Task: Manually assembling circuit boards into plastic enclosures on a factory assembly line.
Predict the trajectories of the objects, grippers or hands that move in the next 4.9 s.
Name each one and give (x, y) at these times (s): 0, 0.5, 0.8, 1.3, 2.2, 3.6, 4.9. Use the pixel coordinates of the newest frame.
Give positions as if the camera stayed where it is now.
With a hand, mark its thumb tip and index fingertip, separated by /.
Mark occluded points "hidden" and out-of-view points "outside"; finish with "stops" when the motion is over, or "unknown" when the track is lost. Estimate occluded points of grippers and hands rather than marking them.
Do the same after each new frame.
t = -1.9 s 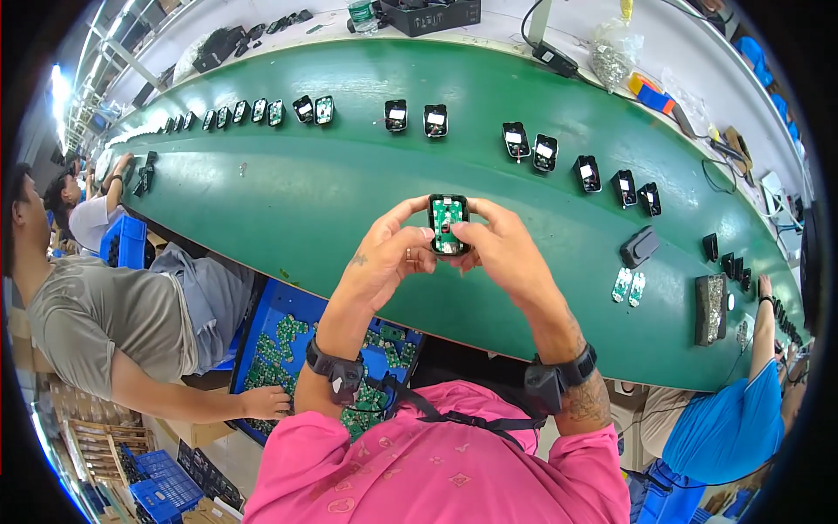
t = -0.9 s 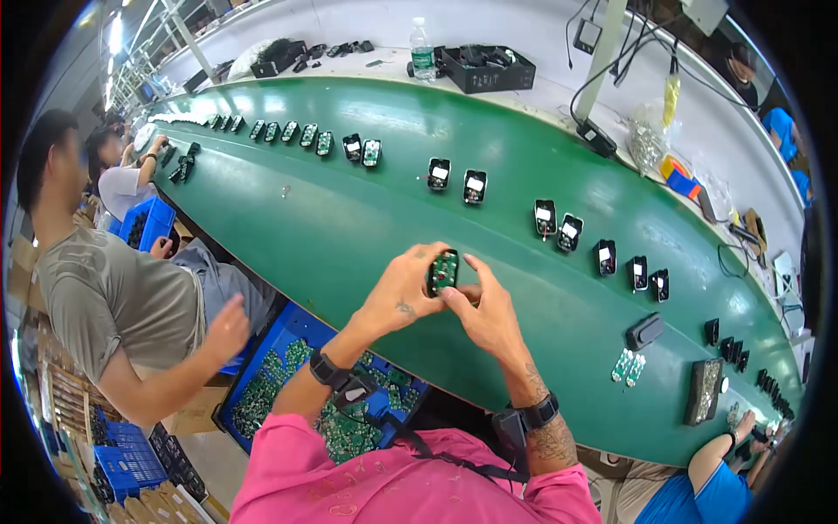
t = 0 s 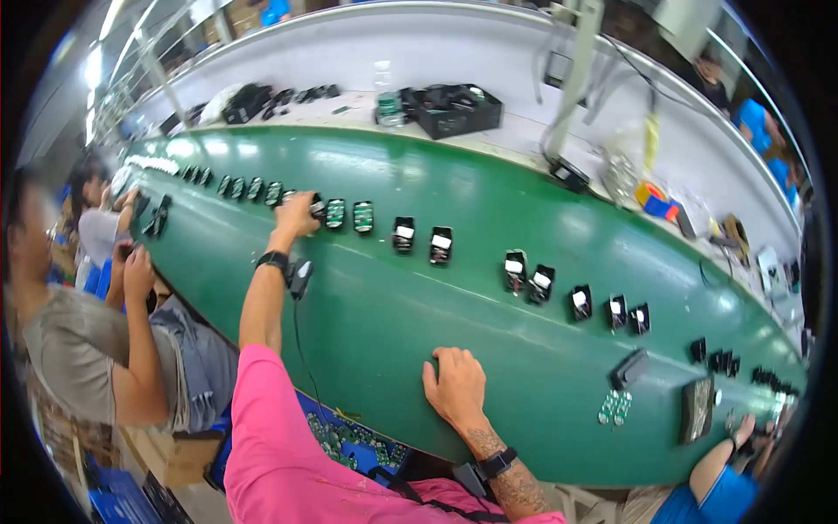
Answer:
black plastic enclosure: (317, 207) (466, 402) (520, 417) (520, 417) (520, 417) (554, 430) (558, 440)
green circuit board: (609, 406) (609, 406) (600, 406) (513, 470) (514, 427) (556, 453) (556, 464)
left hand: (306, 227)/(308, 197) (447, 414)/(464, 372) (499, 442)/(509, 411) (499, 464)/(502, 464) (477, 435)/(481, 421) (537, 456)/(545, 417) (538, 464)/(553, 431)
right hand: (429, 363)/(437, 354) (560, 391)/(565, 397) (594, 418)/(602, 428) (514, 477)/(515, 474) (529, 423)/(525, 429) (560, 463)/(553, 459) (560, 466)/(564, 469)

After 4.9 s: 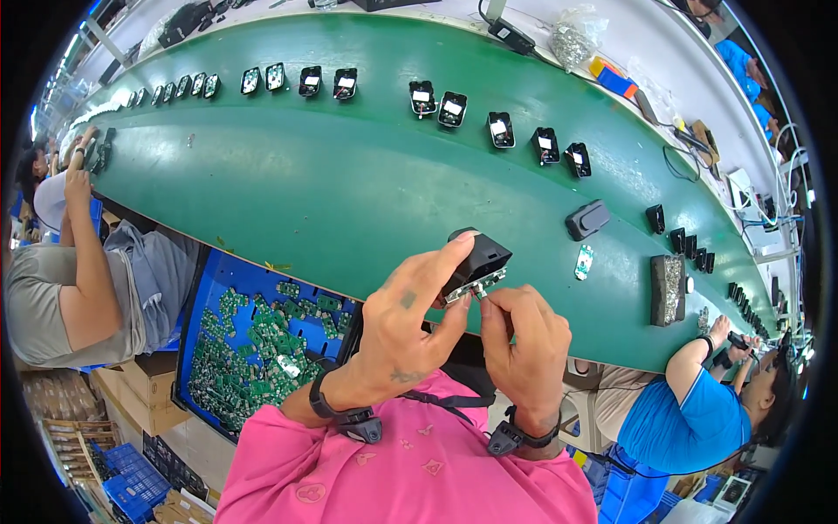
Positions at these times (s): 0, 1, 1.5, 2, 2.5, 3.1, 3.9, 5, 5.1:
black plastic enclosure: (478, 259) (477, 264) (472, 267) (473, 273) (486, 286) (489, 288) (492, 296) (493, 269) (494, 268)
green circuit board: (475, 286) (469, 286) (466, 287) (463, 297) (485, 318) (490, 296) (492, 298) (493, 271) (493, 270)
left hand: (459, 297)/(465, 237) (461, 303)/(484, 250) (459, 303)/(462, 233) (470, 306)/(477, 244) (473, 303)/(488, 251) (476, 305)/(482, 254) (479, 300)/(489, 256) (480, 266)/(493, 237) (478, 258)/(492, 233)
right hand: (489, 301)/(493, 304) (488, 305)/(490, 301) (495, 289)/(498, 298) (477, 305)/(484, 303) (503, 293)/(501, 308) (499, 278)/(510, 290) (505, 280)/(507, 268) (503, 263)/(509, 236) (502, 256)/(504, 233)

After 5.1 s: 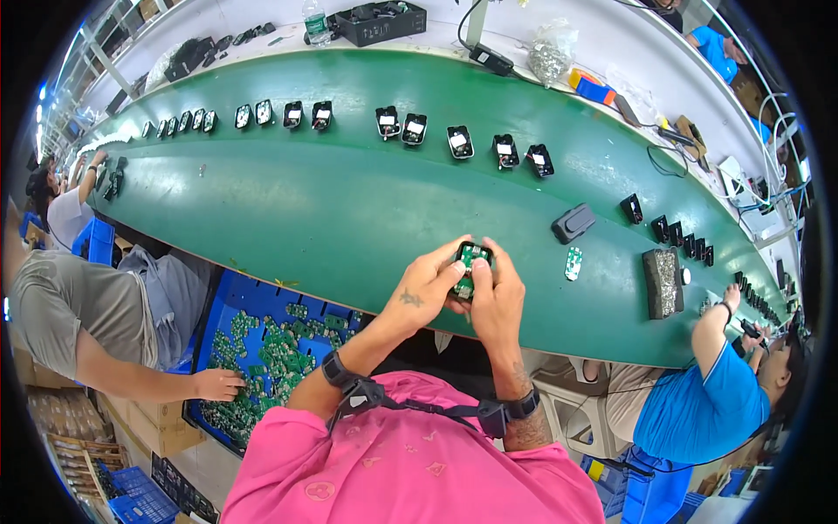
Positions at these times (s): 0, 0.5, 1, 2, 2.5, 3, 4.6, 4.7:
black plastic enclosure: (473, 270) (476, 253) (453, 240) (354, 115) stops
green circuit board: (471, 271) (476, 253) (452, 240) (354, 115) stops
black plastic enclosure: (388, 122) (388, 122) (388, 122) (390, 127) (484, 259) stops
green circuit board: (574, 263) (574, 263) (574, 263) (574, 263) (577, 279) (474, 323) (478, 295) (478, 294)
left hand: (458, 262)/(471, 240) (451, 249)/(463, 233) (456, 268)/(449, 214) (394, 152)/(386, 118) (469, 290)/(470, 250) (459, 330)/(464, 321) (438, 298)/(439, 286) (438, 298)/(440, 286)
right hand: (481, 260)/(483, 240) (487, 244)/(477, 248) (465, 239)/(468, 239) (480, 260)/(485, 259) (572, 280)/(586, 278) (485, 325)/(489, 316) (494, 302)/(500, 299) (493, 301)/(499, 299)

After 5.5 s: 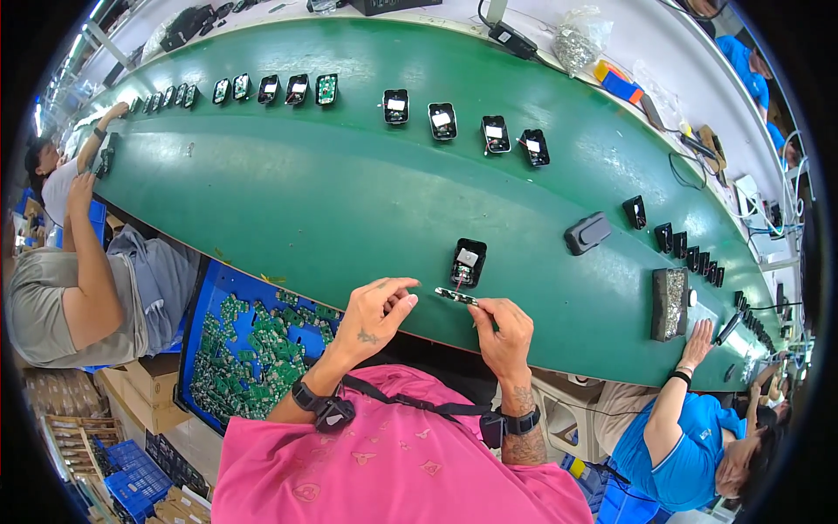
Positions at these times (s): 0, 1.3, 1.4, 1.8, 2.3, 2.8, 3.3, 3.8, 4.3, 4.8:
black plastic enclosure: (467, 262) (484, 275) (486, 276) (495, 267) (505, 278) (501, 289) (506, 285) (513, 293) (502, 292) (498, 306)
green circuit board: hidden (477, 276) (478, 279) (497, 288) (505, 303) (506, 308) (508, 313) (515, 322) (506, 318) (496, 330)
left hand: (413, 299)/(413, 284) (475, 283)/(487, 247) (476, 287)/(488, 250) (476, 293)/(494, 242) (480, 307)/(508, 247) (475, 316)/(508, 262) (486, 318)/(488, 245) (491, 324)/(506, 257) (485, 318)/(503, 272) (488, 340)/(502, 284)

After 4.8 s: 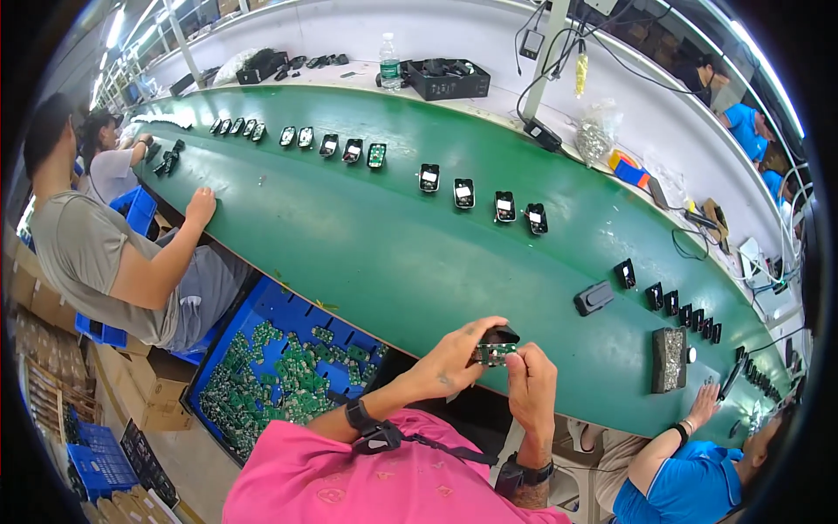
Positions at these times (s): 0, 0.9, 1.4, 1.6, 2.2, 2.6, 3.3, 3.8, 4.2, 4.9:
black plastic enclosure: (499, 341) (515, 345) (525, 338) (525, 339) (520, 344) (521, 348) (521, 351) (525, 354) (544, 361) (589, 369)
green circuit board: (495, 354) (507, 368) (514, 365) (517, 361) (520, 354) (520, 352) (519, 354) (523, 355) (544, 362) (587, 370)
left hand: (489, 369)/(503, 324) (505, 366)/(515, 324) (502, 352)/(522, 316) (503, 352)/(527, 319) (503, 356)/(523, 319) (506, 358)/(523, 321) (508, 348)/(521, 323) (515, 351)/(527, 326) (534, 362)/(548, 337) (583, 363)/(591, 342)
right hand: (515, 350)/(517, 361) (522, 359)/(516, 372) (528, 356)/(521, 371) (532, 350)/(527, 365) (531, 346)/(534, 354) (530, 346)/(535, 358) (529, 345)/(535, 329) (534, 356)/(543, 329) (553, 364)/(564, 340) (594, 362)/(596, 343)

